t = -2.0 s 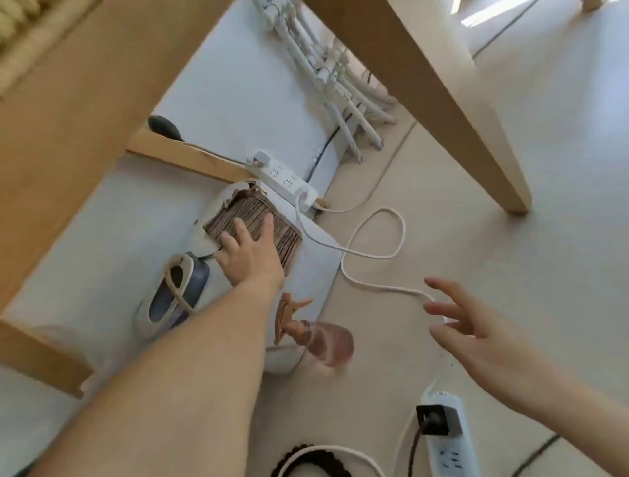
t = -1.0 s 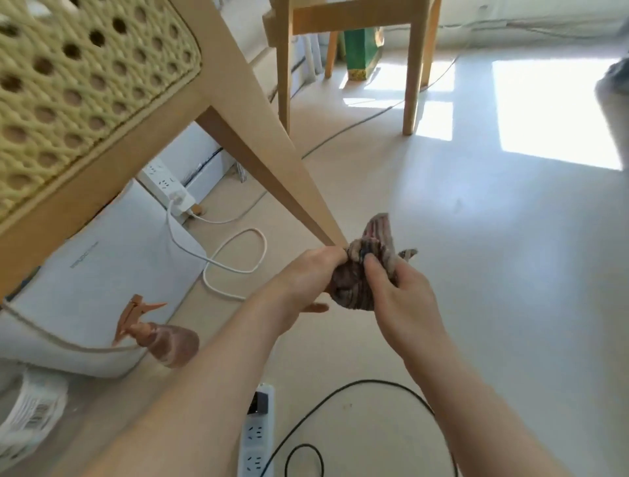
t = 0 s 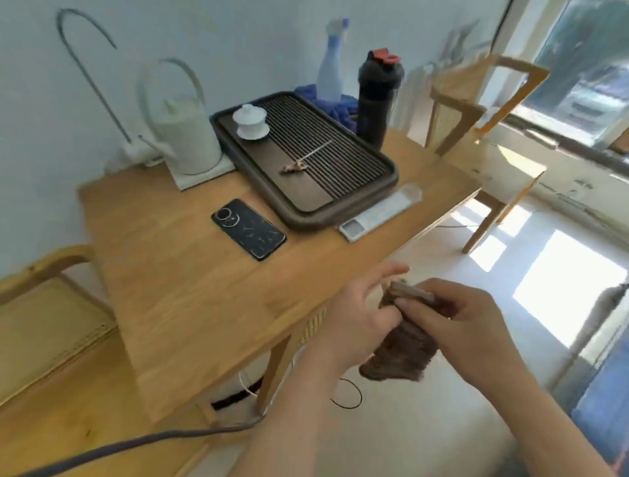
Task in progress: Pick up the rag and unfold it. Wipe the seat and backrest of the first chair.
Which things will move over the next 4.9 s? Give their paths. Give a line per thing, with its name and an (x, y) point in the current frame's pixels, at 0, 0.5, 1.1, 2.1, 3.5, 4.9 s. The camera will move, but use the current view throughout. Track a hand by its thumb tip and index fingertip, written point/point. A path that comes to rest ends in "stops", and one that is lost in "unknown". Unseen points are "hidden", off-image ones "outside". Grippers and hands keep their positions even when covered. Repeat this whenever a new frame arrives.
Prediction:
striped brown rag: (403, 339) outside outside outside outside outside
left hand: (397, 313)/(418, 276) outside outside outside outside outside
right hand: (396, 303)/(396, 307) outside outside outside outside outside

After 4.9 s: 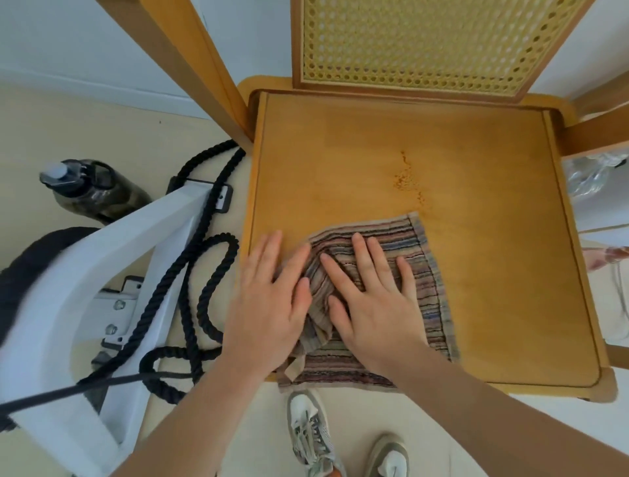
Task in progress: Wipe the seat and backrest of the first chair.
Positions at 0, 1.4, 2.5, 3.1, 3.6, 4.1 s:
striped brown rag: (364, 295) (415, 267) (492, 277) (348, 303) (326, 267) (415, 186)
left hand: (301, 272)/(293, 239) (237, 244)/(246, 264) stops
right hand: (331, 294)/(329, 254) (403, 246)/(423, 212) (473, 267)/(487, 238) (324, 312)/(316, 272) (310, 276)/(294, 247) (405, 173)/(417, 148)

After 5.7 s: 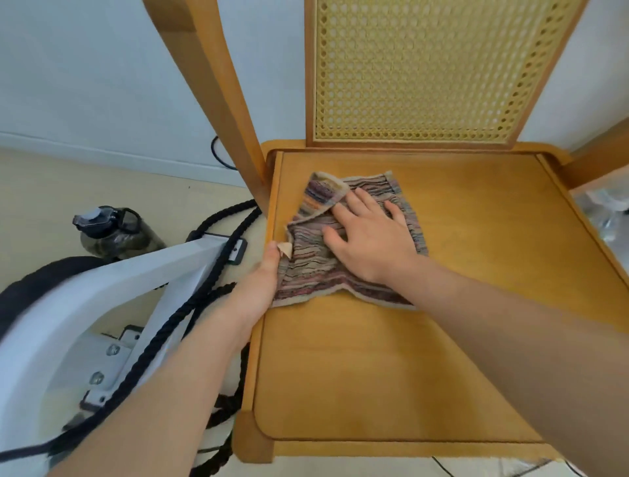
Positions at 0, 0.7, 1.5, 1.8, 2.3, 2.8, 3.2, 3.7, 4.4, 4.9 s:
striped brown rag: (344, 241) (391, 251) (382, 377) (541, 319) (445, 355) (465, 375) (453, 412) (451, 447) (468, 430) (393, 280)
left hand: (265, 245)/(277, 252) (262, 294)/(256, 286) (291, 312)/(283, 276) (292, 310)/(277, 275) (325, 312)/(336, 285) (394, 447)/(399, 428) outside (285, 334)/(293, 307) (303, 342)/(275, 299) (302, 335)/(293, 315)
right hand: (323, 223)/(328, 201) (376, 233)/(388, 207) (346, 376)/(347, 313) (526, 311)/(549, 276) (503, 325)/(498, 281) (490, 470)/(470, 449) (535, 476)/(518, 470) (411, 467)/(386, 400) (373, 448)/(349, 379) (343, 261)/(339, 227)

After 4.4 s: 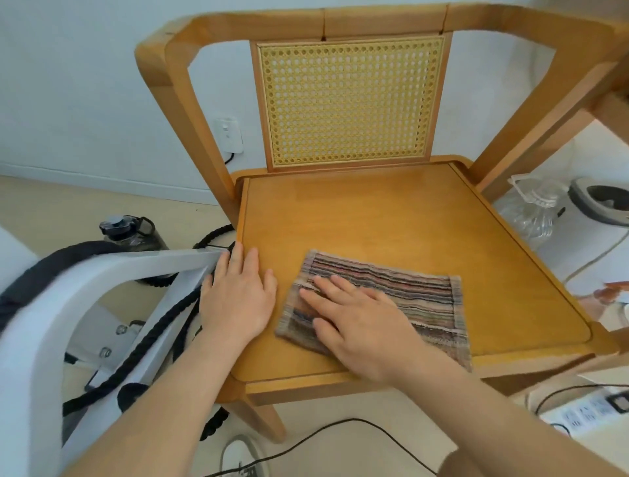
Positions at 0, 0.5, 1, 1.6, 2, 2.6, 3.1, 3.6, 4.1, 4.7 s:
striped brown rag: (378, 305) (345, 237) (417, 211) (328, 204) (447, 196) (490, 257) (526, 301) (536, 316) (347, 298) (324, 280)
left hand: (271, 265)/(254, 243) (271, 260)/(266, 253) (274, 252)/(262, 230) (279, 224)/(274, 205) (278, 224)/(273, 207) (277, 223)/(273, 210) (256, 268)/(233, 275) (237, 273)/(236, 286) (236, 274)/(238, 271) (234, 270)/(242, 264)
right hand: (311, 315)/(299, 280) (306, 221)/(305, 201) (379, 192)/(381, 176) (298, 194)/(294, 177) (427, 180)/(433, 167) (448, 226)/(465, 207) (483, 266)/(497, 242) (481, 289)/(488, 259) (303, 287)/(303, 252) (281, 273)/(274, 243)

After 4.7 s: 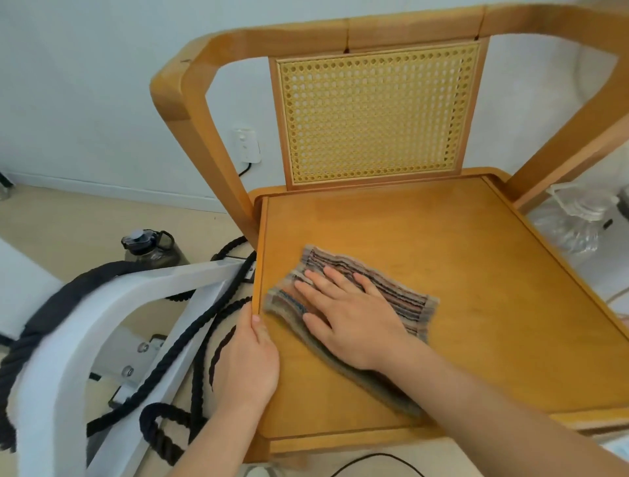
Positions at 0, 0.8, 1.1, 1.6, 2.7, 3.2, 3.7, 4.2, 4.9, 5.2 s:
striped brown rag: (351, 317) (326, 230) (311, 224) (207, 170) (336, 274) (327, 263) (302, 207) (306, 210) (287, 270) (284, 244)
left hand: (255, 307)/(263, 296) (261, 305)/(266, 312) (262, 306)/(265, 313) (261, 305)/(268, 319) (260, 302)/(266, 315) (322, 262)/(317, 250) (315, 207)/(285, 193) (319, 212)/(301, 193) (280, 267)/(269, 246) (271, 239)/(258, 241)
right hand: (305, 310)/(297, 274) (289, 224)/(287, 204) (272, 215)/(268, 210) (215, 122)/(202, 117) (270, 281)/(269, 250) (325, 222)/(310, 212) (350, 226)/(347, 205) (361, 221)/(356, 197) (345, 223)/(343, 217) (338, 225)/(336, 224)

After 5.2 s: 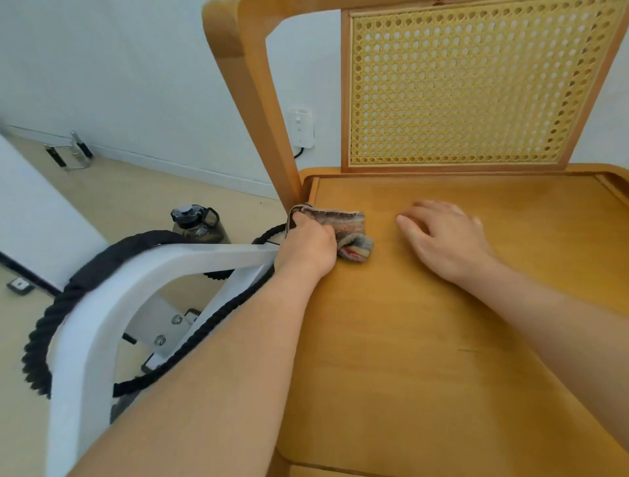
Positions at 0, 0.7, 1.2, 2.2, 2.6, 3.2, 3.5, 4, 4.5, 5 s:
striped brown rag: (332, 231) (324, 324) (417, 362) (450, 389) (608, 415) (426, 352) outside (610, 334) (382, 221) (268, 93)
left hand: (318, 223)/(303, 225) (306, 307)/(289, 313) (462, 405)/(445, 334) (351, 351)/(346, 307) (358, 353)/(349, 309) (358, 356)/(351, 307) (360, 355)/(351, 306) (340, 328)/(346, 296) (317, 234)/(324, 222) (250, 98)/(266, 88)
right hand: (400, 215)/(396, 214) (409, 246)/(394, 233) (507, 438)/(488, 393) (403, 425)/(403, 353) (519, 428)/(503, 356) (379, 366)/(377, 312) outside (525, 324)/(517, 280) (358, 221)/(346, 203) (293, 69)/(277, 63)

